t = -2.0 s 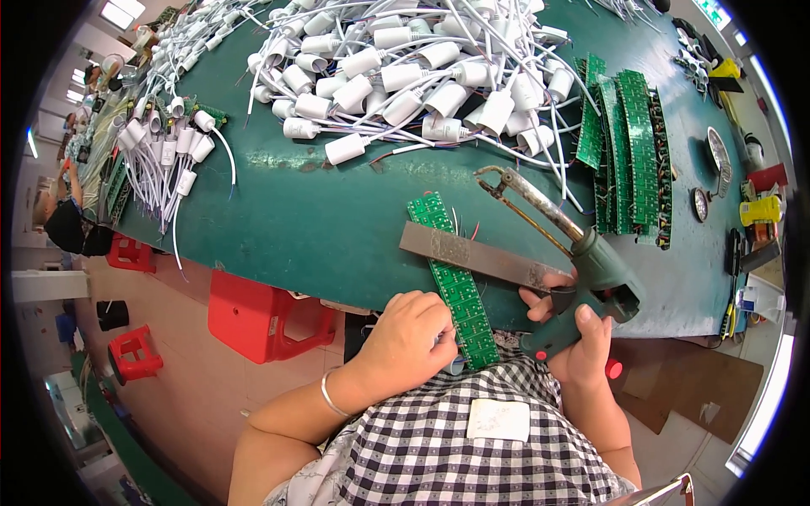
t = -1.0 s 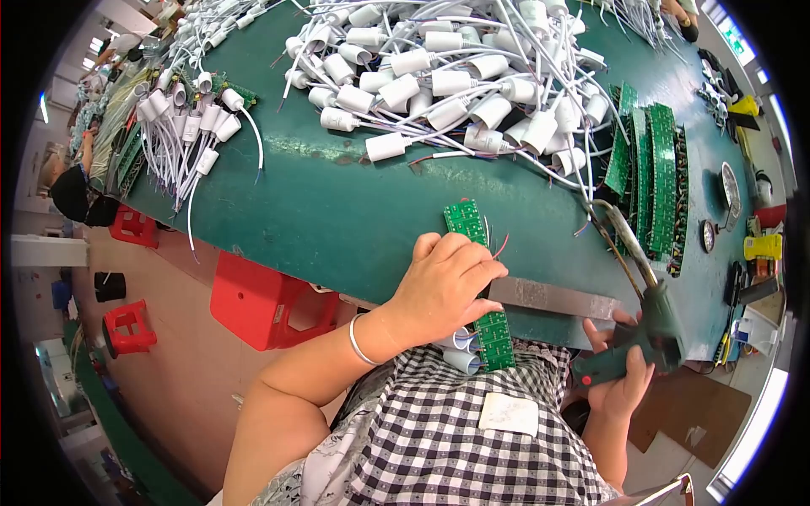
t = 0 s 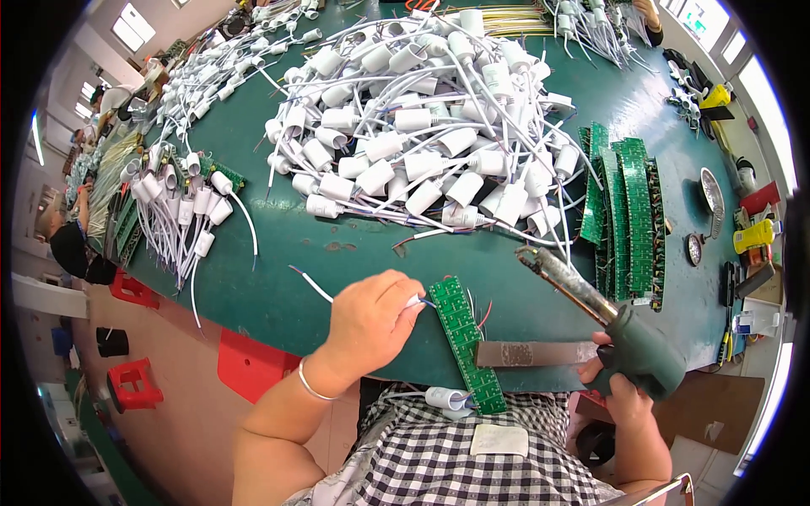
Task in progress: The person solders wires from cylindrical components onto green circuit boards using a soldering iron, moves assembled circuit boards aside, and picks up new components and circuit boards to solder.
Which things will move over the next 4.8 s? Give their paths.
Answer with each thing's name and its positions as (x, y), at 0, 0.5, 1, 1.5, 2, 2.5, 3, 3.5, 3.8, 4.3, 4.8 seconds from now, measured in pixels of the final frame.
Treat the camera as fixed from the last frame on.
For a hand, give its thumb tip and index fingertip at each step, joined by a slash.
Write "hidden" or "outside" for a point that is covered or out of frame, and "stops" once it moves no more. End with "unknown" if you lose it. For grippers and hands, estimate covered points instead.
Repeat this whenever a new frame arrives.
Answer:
green soldering gun: (626, 335) (573, 310) (548, 348) (540, 353) (546, 346) (537, 350) (567, 330) (596, 328) (598, 327) (596, 326) (587, 334)
white socket with cable: (408, 304) (405, 302) (412, 302) (414, 302) (414, 301) (416, 300) (411, 300) (405, 283) stops
white socket with cable: (323, 206) (323, 206) (323, 206) (323, 206) (323, 206) (323, 206) (323, 206) (323, 206) (330, 203) (278, 332) (421, 313)
left hand: (416, 305)/(415, 292) (419, 298)/(417, 296) (424, 301)/(420, 302) (425, 302)/(419, 303) (424, 302)/(418, 301) (424, 301)/(418, 300) (424, 298)/(416, 298) (348, 229)/(330, 229) (333, 201)/(319, 208) (307, 374)/(272, 332) (425, 313)/(428, 301)
right hand: (613, 379)/(605, 338) (563, 363)/(560, 320) (535, 388)/(530, 365) (530, 393)/(525, 370) (532, 388)/(527, 365) (528, 391)/(525, 367) (549, 374)/(550, 339) (577, 372)/(575, 339) (586, 367)/(583, 333) (581, 366)/(584, 325) (574, 375)/(579, 334)

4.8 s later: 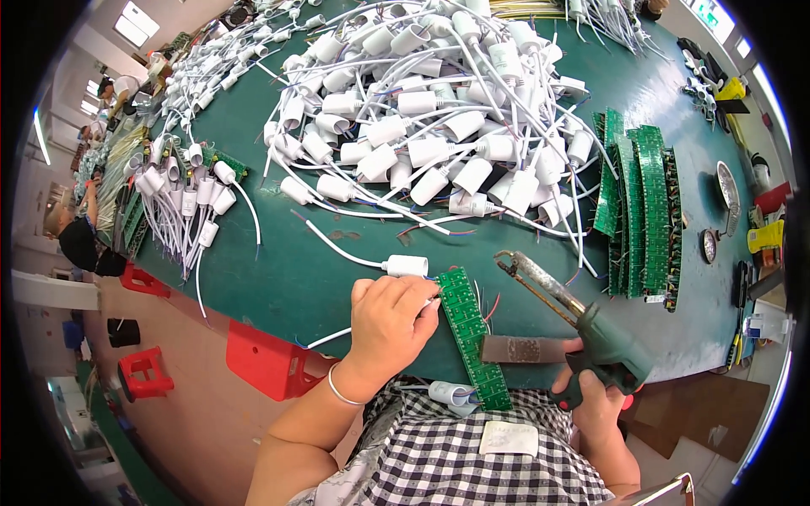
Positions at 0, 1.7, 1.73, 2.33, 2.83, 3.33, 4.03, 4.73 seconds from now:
green soldering gun: (597, 331) (540, 366) (542, 366) (541, 363) (583, 338) (599, 337) (605, 331) (597, 343)
white socket with cable: (271, 133) (271, 133) (271, 133) (271, 133) (271, 133) (272, 130) (319, 228) (380, 317)
left hand: (430, 304)/(432, 293) (433, 307)/(428, 307) (433, 307)/(428, 307) (435, 304)/(431, 304) (441, 303)/(433, 300) (257, 120)/(252, 128) (292, 241)/(290, 234) (386, 316)/(388, 305)
right hand: (582, 374)/(589, 330) (531, 405)/(528, 381) (530, 404)/(528, 380) (531, 403)/(530, 379) (565, 375)/(567, 343) (578, 379)/(586, 342) (585, 368)/(583, 339) (578, 378)/(589, 336)

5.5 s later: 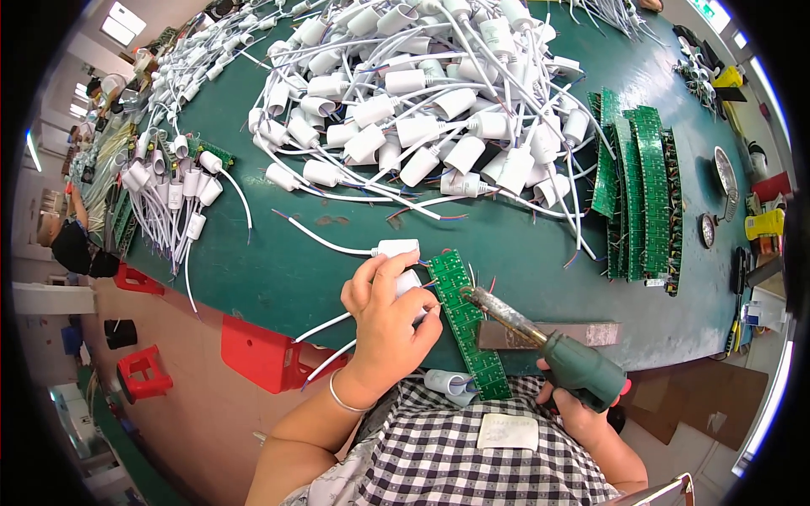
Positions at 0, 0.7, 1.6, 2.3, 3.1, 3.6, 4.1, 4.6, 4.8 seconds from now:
green soldering gun: (566, 357) (550, 361) (543, 366) (540, 364) (587, 317) (605, 308) (621, 297) (635, 296) (637, 312)
white socket with cable: (418, 315) (421, 310) (424, 309) (426, 308) hidden hidden hidden (430, 276) (433, 273)
left hand: (426, 314)/(428, 310) (430, 309)/(427, 310) (428, 306)/(425, 308) (429, 307)/(424, 310) (449, 292)/(441, 289) (447, 279)/(442, 281) (445, 283)/(436, 272) (425, 283)/(429, 274) (323, 187)/(317, 170)
right hand: (551, 393)/(549, 363) (536, 399)/(535, 372) (531, 400)/(528, 382) (532, 397)/(528, 377) (574, 357)/(572, 330) (581, 352)/(583, 353) (594, 349)/(584, 348) (584, 358)/(600, 327) (586, 365)/(608, 331)

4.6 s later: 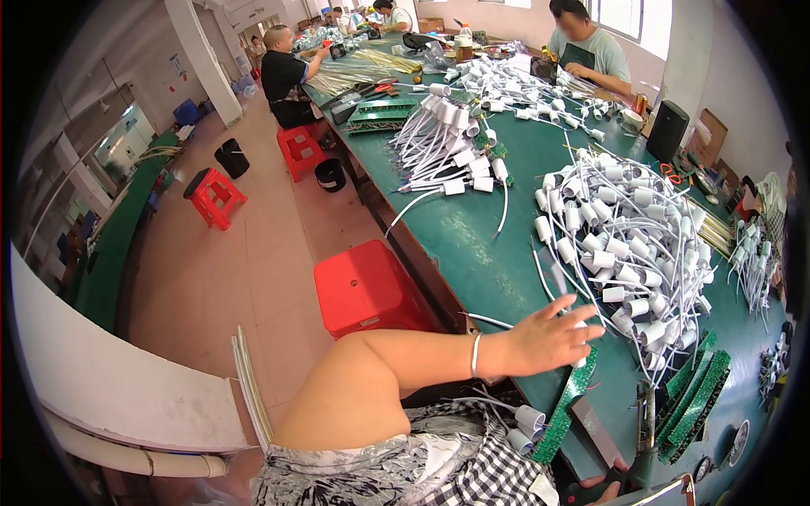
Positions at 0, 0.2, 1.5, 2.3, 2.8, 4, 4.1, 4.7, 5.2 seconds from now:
green soldering gun: (643, 466) (645, 466) (639, 465) (619, 467) (590, 477) (565, 475) stops
white socket with cable: (544, 229) (543, 227) (478, 232) (540, 379) hidden hidden hidden hidden hidden
left hand: (575, 353)/(580, 350) (560, 258)/(570, 247) (489, 216)/(491, 223) (541, 391)/(557, 371) (551, 380)/(553, 379) stops
right hand: (583, 487)/(604, 477) (593, 482)/(616, 473) (617, 482)/(624, 465) (596, 479)/(614, 460) (565, 490)/(578, 473) (542, 490)/(554, 475) stops

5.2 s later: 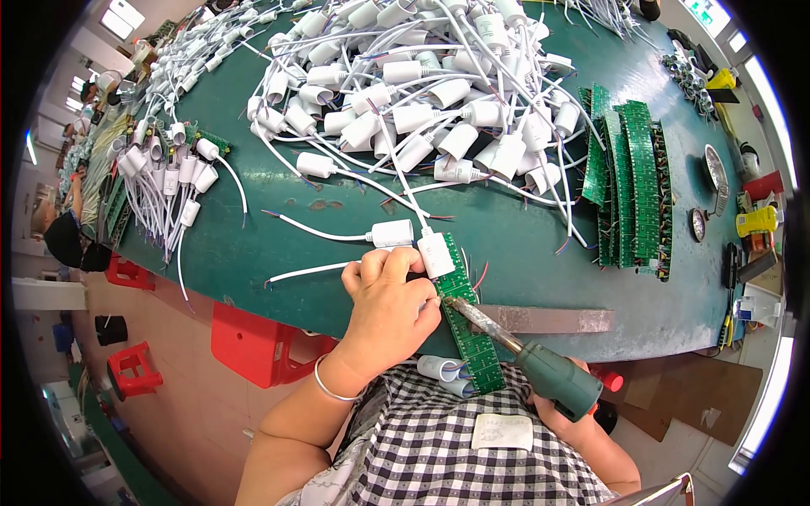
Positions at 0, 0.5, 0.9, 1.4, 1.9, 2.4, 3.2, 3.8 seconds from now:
green soldering gun: (539, 366) (566, 355) (566, 353) (565, 356) (566, 355) (567, 316) (566, 316) (548, 367)
white socket with cable: hidden hidden hidden (412, 303) (413, 308) (418, 322) (406, 304) (417, 302)
left hand: (430, 305)/(426, 304) (424, 310)/(422, 306) (417, 305)/(421, 287) (420, 316)/(415, 284) (423, 308)/(419, 301) (432, 325)/(430, 320) (419, 306)/(416, 301) (426, 304)/(426, 299)
right hand: (530, 398)/(526, 380) (552, 387)/(551, 351) (544, 389)/(547, 350) (543, 386)/(545, 361) (542, 393)/(550, 351) (549, 363)/(544, 302) (542, 364)/(540, 307) (533, 399)/(531, 379)

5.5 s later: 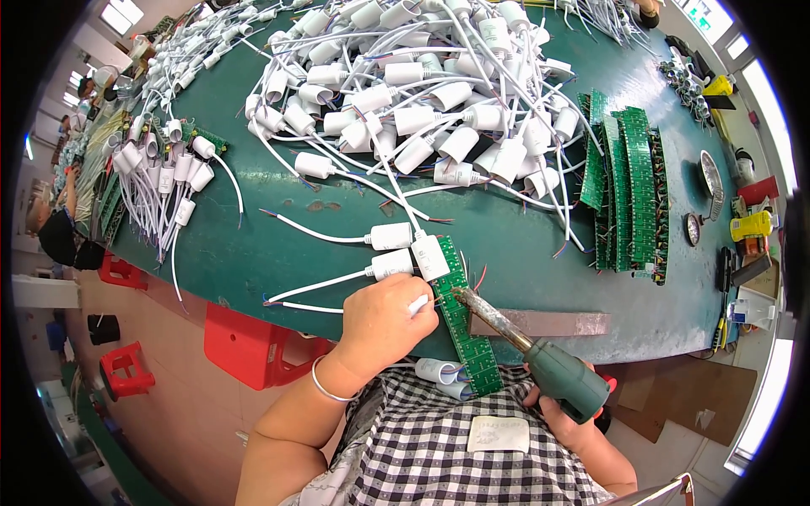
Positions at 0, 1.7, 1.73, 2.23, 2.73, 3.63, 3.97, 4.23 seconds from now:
green soldering gun: (551, 364) (571, 360) (569, 359) (588, 291) (612, 315) (613, 316) (586, 342) (566, 321)
white socket with cable: (314, 164) (314, 164) (314, 164) (314, 164) (314, 164) (136, 210) (380, 338) (415, 338)
left hand: (424, 309)/(425, 303) (428, 308)/(428, 303) (427, 307)/(428, 302) (439, 302)/(433, 293) (327, 186)/(318, 154) (152, 194)/(135, 197) (384, 334)/(382, 316) (426, 333)/(424, 326)
right hand: (533, 397)/(534, 377) (544, 390)/(543, 371) (548, 386)/(546, 368) (574, 331)/(570, 309) (583, 351)/(592, 318) (564, 372)/(585, 339) (567, 378)/(574, 329) (551, 367)/(543, 314)

